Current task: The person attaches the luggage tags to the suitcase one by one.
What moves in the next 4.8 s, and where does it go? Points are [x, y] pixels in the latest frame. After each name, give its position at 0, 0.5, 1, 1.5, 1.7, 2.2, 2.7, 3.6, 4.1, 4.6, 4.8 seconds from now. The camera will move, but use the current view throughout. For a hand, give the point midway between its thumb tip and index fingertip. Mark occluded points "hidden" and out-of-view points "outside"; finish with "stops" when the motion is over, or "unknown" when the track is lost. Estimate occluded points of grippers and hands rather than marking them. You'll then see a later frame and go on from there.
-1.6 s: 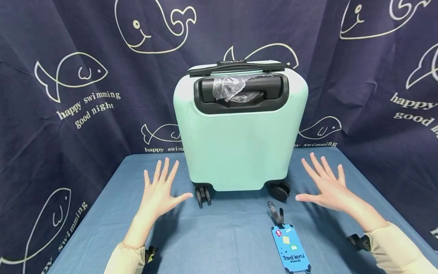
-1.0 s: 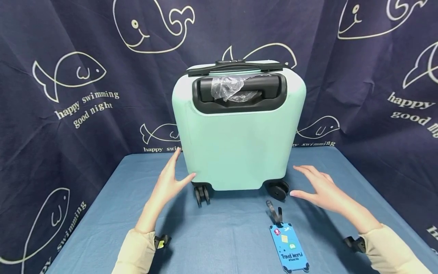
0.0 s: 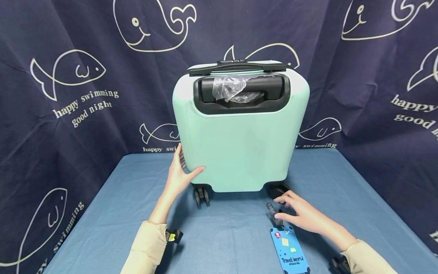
blue luggage tag with black strap: [289, 250] [289, 250] [290, 251] [290, 251] [287, 249] [286, 244] [285, 241] [286, 234] [286, 233] [288, 232] [289, 230]
right hand: [280, 209] [280, 224] [286, 232] [285, 230] [285, 228] [284, 224] [282, 220] [284, 212] [285, 212] [288, 212] [291, 212]

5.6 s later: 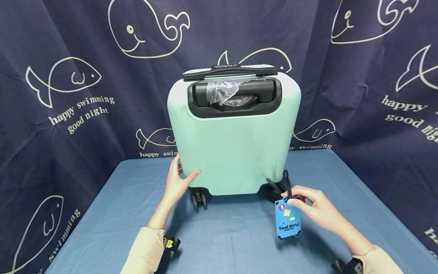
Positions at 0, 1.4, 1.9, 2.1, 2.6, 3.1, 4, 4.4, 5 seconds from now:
blue luggage tag with black strap: [288, 218] [287, 186] [288, 180] [289, 177] [290, 168] [289, 161] [283, 129] [281, 114] [272, 103]
right hand: [291, 201] [299, 170] [302, 162] [303, 157] [305, 148] [304, 140] [297, 103] [292, 84] [279, 71]

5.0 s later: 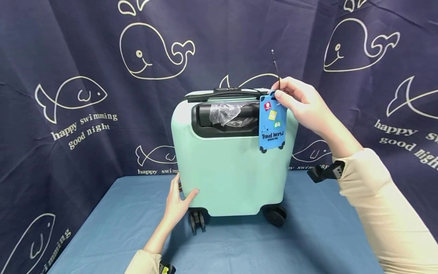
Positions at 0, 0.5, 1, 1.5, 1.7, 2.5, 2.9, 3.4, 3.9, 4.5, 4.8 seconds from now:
blue luggage tag with black strap: [272, 123] [264, 118] [263, 119] [264, 118] [261, 115] [259, 113] [257, 109] stops
left hand: [192, 181] [192, 181] [192, 181] [191, 181] [192, 182] [192, 182] [193, 182] [193, 183] [190, 180] [181, 168] [179, 160]
right hand: [278, 94] [261, 90] [253, 93] [253, 94] [253, 94] [246, 93] [249, 89] stops

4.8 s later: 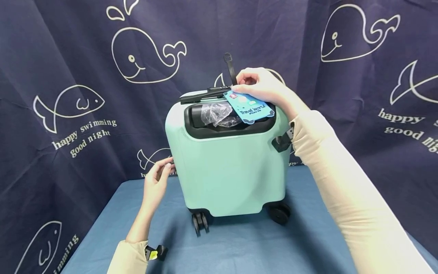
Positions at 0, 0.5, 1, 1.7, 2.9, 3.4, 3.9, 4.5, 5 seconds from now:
left hand: [174, 162] [169, 146] [167, 132] [171, 106] [216, 79] [222, 78] [225, 80] [228, 84] [225, 82]

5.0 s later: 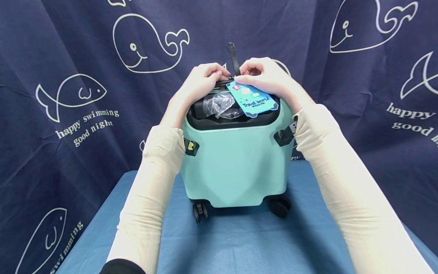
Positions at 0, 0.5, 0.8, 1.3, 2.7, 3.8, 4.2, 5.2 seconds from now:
left hand: [228, 72] [231, 74] [231, 72] [229, 74] [237, 75] [239, 71] [237, 69] [235, 67]

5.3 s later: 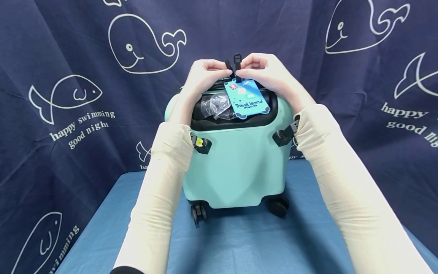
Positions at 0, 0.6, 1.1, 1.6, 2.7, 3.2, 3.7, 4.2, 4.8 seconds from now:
right hand: [242, 71] [243, 69] [241, 69] [238, 65] [233, 62] stops

